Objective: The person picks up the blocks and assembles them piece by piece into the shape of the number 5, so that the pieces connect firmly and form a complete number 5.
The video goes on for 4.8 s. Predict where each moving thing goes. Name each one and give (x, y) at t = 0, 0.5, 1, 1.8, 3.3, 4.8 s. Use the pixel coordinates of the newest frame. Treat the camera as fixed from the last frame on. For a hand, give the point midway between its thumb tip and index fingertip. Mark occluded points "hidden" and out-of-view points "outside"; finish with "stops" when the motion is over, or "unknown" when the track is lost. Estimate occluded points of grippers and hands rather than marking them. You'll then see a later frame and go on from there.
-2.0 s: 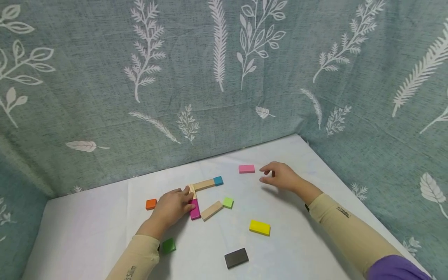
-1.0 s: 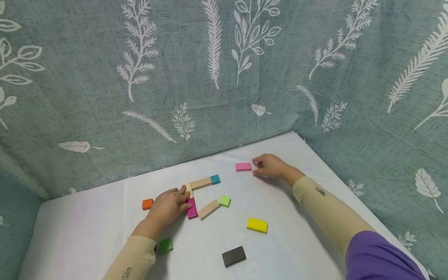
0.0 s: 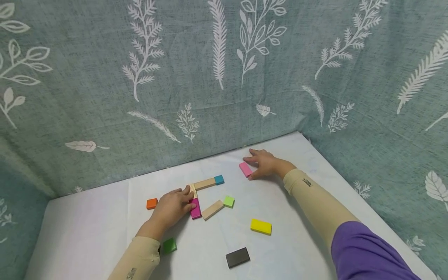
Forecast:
pink rectangular block: (246, 169) (246, 169) (246, 186) (242, 214) stops
right hand: (240, 168) (240, 171) (239, 188) (235, 214) (233, 211) (238, 202)

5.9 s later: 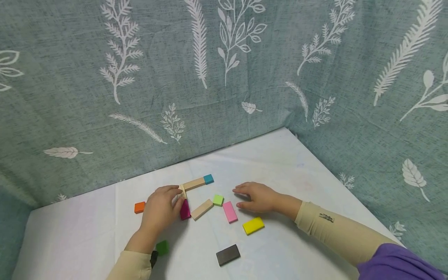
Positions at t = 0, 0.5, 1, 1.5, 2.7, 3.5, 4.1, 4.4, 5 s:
dark brown rectangular block: (228, 255) (228, 255) (228, 255) (229, 254) (234, 242) (235, 236) (234, 234) stops
left hand: (178, 195) (209, 248) (212, 265) (215, 262) (224, 252) (225, 246) (225, 243) stops

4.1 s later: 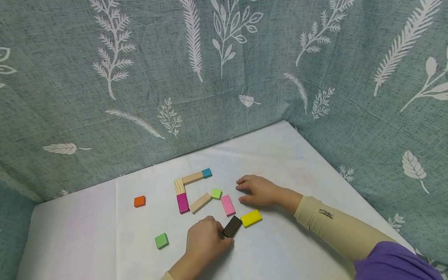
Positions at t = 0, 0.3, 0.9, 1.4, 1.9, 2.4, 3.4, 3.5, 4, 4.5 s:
left hand: (222, 236) (222, 236) (222, 235) (222, 234) (223, 234) (223, 234) (201, 240) (201, 242) (210, 245) (209, 245)

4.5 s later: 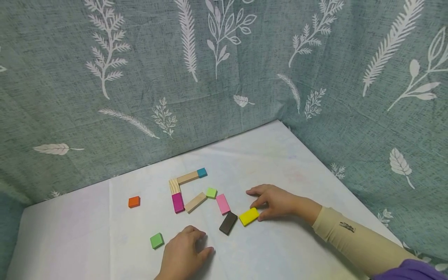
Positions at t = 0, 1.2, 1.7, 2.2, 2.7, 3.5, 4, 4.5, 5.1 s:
yellow rectangular block: (249, 216) (218, 252) (214, 250) (217, 244) (216, 241) stops
left hand: (204, 244) (187, 246) (188, 246) (189, 246) (189, 246) (188, 246) (205, 241) (209, 241) (152, 234)
right hand: (248, 213) (219, 249) (214, 247) (212, 246) (212, 243) (220, 209) (229, 214) (230, 214) (237, 205)

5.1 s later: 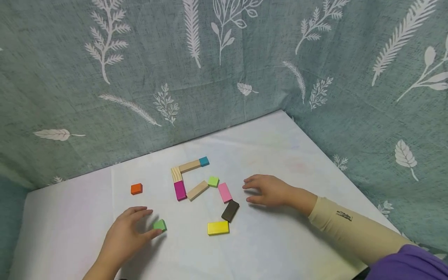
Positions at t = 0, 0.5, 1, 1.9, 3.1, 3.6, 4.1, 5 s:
green square block: (160, 226) (159, 225) (180, 223) (199, 229) stops
orange square block: (137, 188) (137, 188) (137, 188) (137, 188) (137, 188) (135, 188) (160, 198) hidden
left hand: (155, 221) (154, 230) (175, 224) (192, 234) (127, 188) (131, 191) (156, 200) unknown

